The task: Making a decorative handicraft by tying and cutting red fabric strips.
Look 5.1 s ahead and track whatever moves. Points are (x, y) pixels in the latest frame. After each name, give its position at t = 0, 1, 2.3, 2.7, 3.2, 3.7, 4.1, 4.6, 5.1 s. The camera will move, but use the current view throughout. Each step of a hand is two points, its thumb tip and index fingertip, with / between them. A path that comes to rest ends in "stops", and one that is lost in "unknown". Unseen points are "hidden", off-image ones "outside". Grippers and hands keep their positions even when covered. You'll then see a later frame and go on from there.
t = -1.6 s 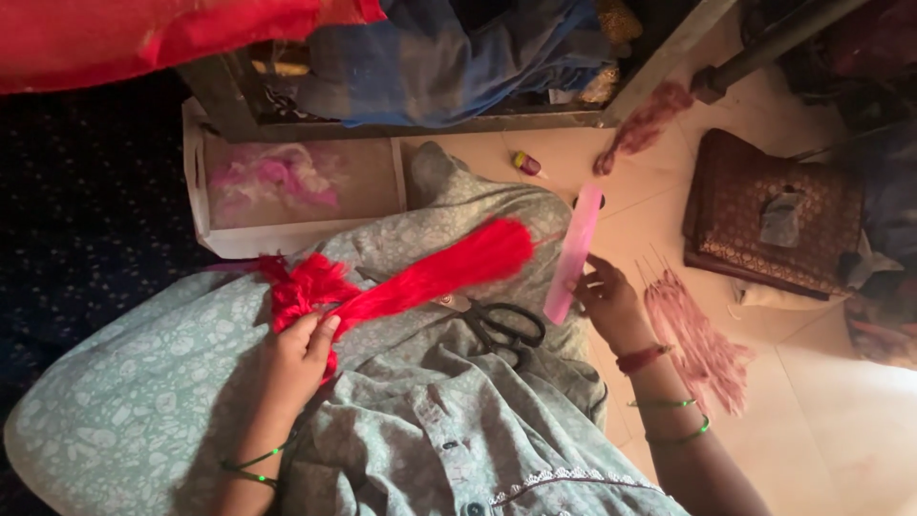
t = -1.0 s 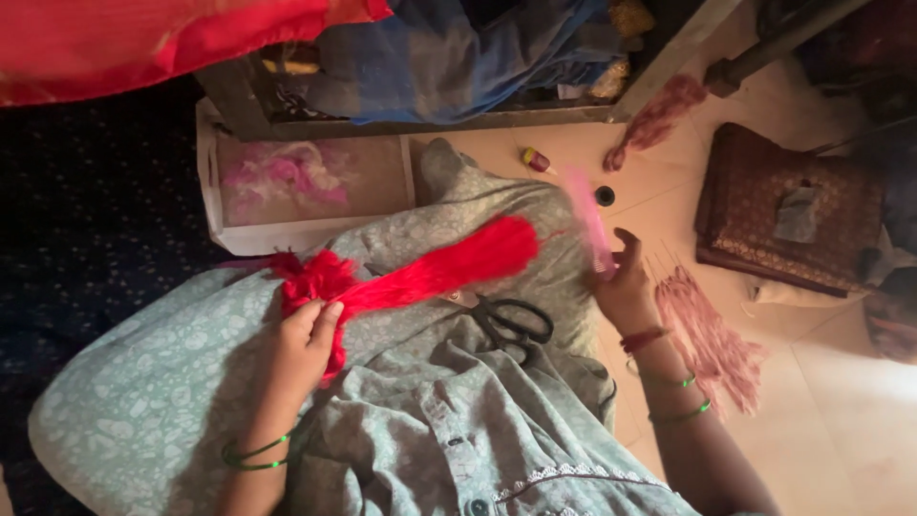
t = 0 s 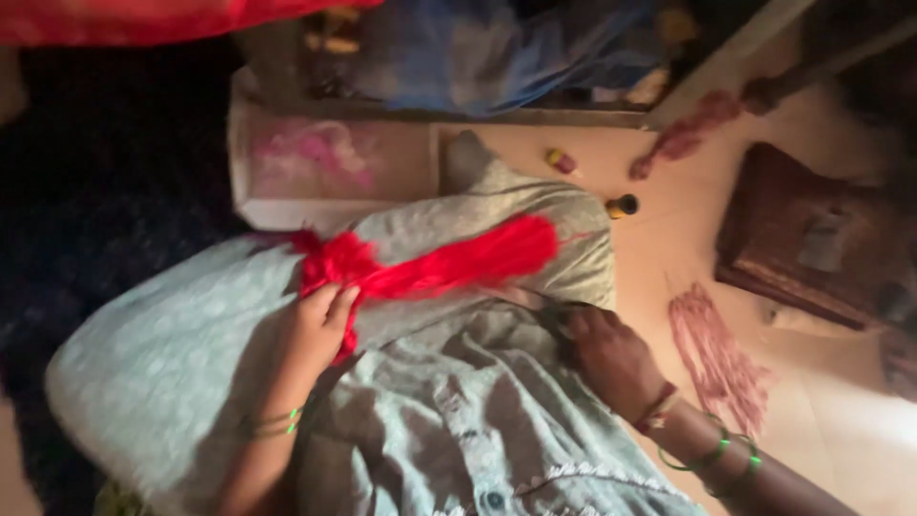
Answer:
red thread bundle: (415, 274) (420, 275) (354, 222) (204, 373) (292, 397) (474, 281) (508, 266) (508, 241) (503, 273)
pink comb: hidden hidden hidden hidden hidden hidden (624, 341) (659, 266) (654, 180)
black-handled scissors: (547, 312) (605, 329) (555, 310) stops
left hand: (352, 291)/(344, 298) (356, 296)/(342, 307) (231, 148)/(317, 180) outside outside (426, 351)/(400, 352) (448, 327)/(439, 317) (422, 262)/(415, 237) (438, 278)/(450, 268)
right hand: (584, 347)/(577, 320) (592, 362)/(621, 370) (413, 346)/(400, 299) (403, 392)/(410, 391) (395, 333)/(411, 355) (599, 227)/(597, 236) (672, 244)/(667, 239) (629, 320)/(633, 315) (634, 253)/(638, 248)

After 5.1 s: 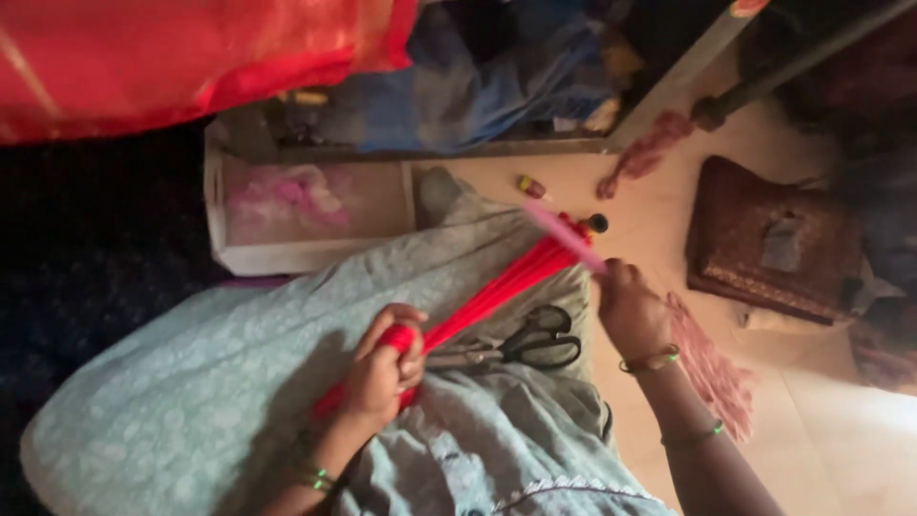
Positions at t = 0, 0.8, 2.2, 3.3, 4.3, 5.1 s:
red thread bundle: (466, 315) (454, 304) (458, 311) (451, 304) (438, 307) (460, 306)
pink comb: (567, 238) (546, 244) (551, 220) (622, 218) (528, 250) (602, 217)
left hand: (401, 327)/(411, 316) (363, 338)/(375, 332) (371, 360)/(385, 353) (363, 343)/(379, 341) (343, 347)/(354, 341) (367, 349)/(382, 350)
right hand: (597, 278)/(601, 272) (595, 263)/(601, 261) (586, 257)/(589, 256) (642, 257)/(648, 253) (584, 279)/(584, 271) (625, 251)/(628, 248)

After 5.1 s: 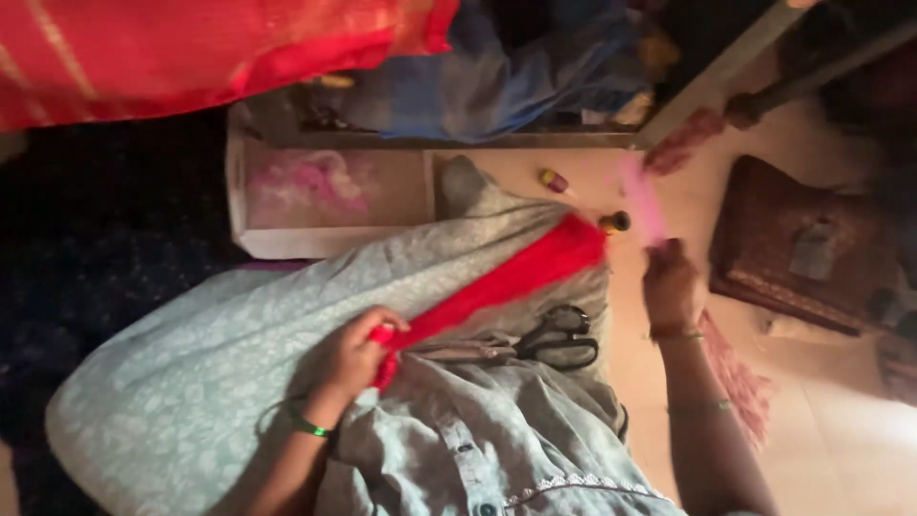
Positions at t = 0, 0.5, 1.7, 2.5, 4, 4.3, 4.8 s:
red thread bundle: (480, 292) (469, 295) (473, 294) (459, 288) (470, 296) stops
pink comb: (645, 204) (561, 210) (658, 246) (726, 236) (608, 233) (582, 237) (616, 256)
left hand: (386, 329)/(401, 330) (377, 331)/(391, 330) (376, 328)/(390, 328) (361, 324)/(375, 321) (373, 324)/(386, 324) stops
right hand: (649, 248)/(653, 246) (600, 257)/(610, 249) (677, 306)/(682, 295) (719, 289)/(727, 279) (644, 273)/(643, 275) (626, 283)/(633, 284) (631, 298)/(632, 299)

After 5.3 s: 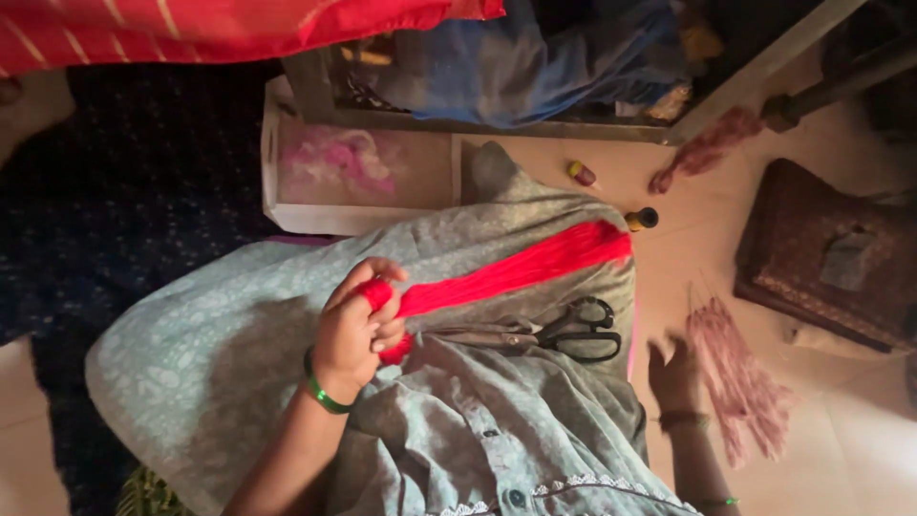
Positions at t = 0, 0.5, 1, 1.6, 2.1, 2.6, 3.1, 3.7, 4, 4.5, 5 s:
red thread bundle: (490, 281) (432, 308) (500, 259) (511, 261) (513, 275) (501, 266) (492, 271) stops
pink comb: (632, 351) (632, 351) (632, 351) (695, 258) (628, 220) (627, 205) (641, 206) (683, 196) (646, 212) (610, 229) (625, 218)
left hand: (386, 286)/(400, 278) (356, 272)/(366, 267) (407, 273)/(415, 263) (427, 286)/(439, 281) (427, 305)/(439, 298) (400, 295)/(413, 290) (389, 305)/(402, 297) (385, 301)/(398, 296) (386, 300)/(400, 295) stops
right hand: (650, 341)/(666, 332) (514, 334)/(494, 307) (655, 273)/(671, 274) (664, 301)/(673, 293) (646, 245)/(651, 234) (651, 235)/(656, 219) (647, 239)/(663, 235) (679, 237)/(684, 240) (660, 248)/(661, 242) (639, 258)/(643, 245) (646, 244)/(654, 243)

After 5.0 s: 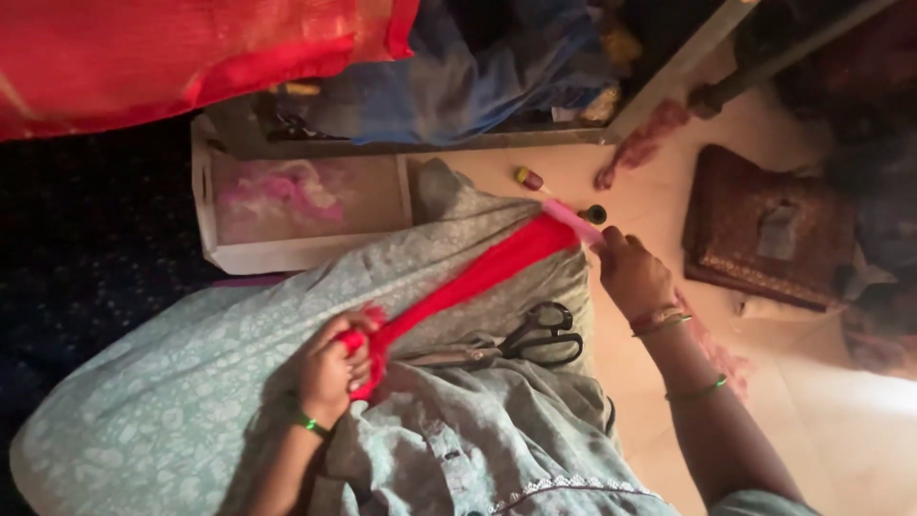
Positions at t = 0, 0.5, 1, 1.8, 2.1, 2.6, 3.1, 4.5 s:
red thread bundle: (451, 291) (455, 294) (450, 297) (450, 289) (437, 292) (167, 423) (256, 362) (327, 282)
pink comb: (575, 224) (579, 219) (543, 240) (633, 359) (595, 379) stops
left hand: (355, 335)/(369, 329) (351, 338)/(364, 332) (350, 338)/(364, 334) (345, 329)/(358, 323) (335, 309)/(347, 300) outside outside (192, 280)/(153, 272)
right hand: (599, 245)/(607, 243) (599, 251)/(604, 243) (595, 255)/(601, 253) (638, 345)/(625, 346) (589, 283)/(600, 264) (378, 345)/(349, 336) (443, 269)/(423, 257) (489, 280)/(472, 272)

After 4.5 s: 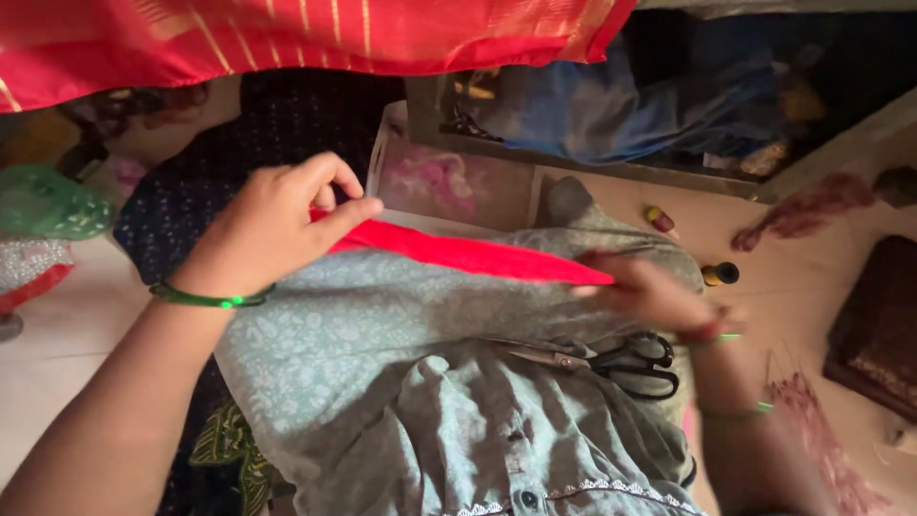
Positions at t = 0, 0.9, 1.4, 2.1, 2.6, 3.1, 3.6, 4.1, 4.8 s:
red thread bundle: (458, 254) (464, 288) (458, 277) (512, 273) (531, 261) (522, 265) (511, 259) (530, 257) (546, 255)
left hand: (380, 215)/(354, 205) (406, 278)/(392, 276) (394, 261)/(385, 229) (439, 281)/(433, 269) (447, 269)/(445, 261) (475, 265)/(474, 260) (412, 244)/(417, 234) (441, 267)/(434, 265) (467, 279)/(470, 272)
right hand: (595, 298)/(578, 287) (503, 284)/(499, 275) (499, 275)/(495, 266) (615, 252)/(614, 245) (655, 233)/(650, 228) (493, 283)/(489, 258) (630, 257)/(623, 250) (757, 251)/(749, 243) (526, 299)/(518, 283)

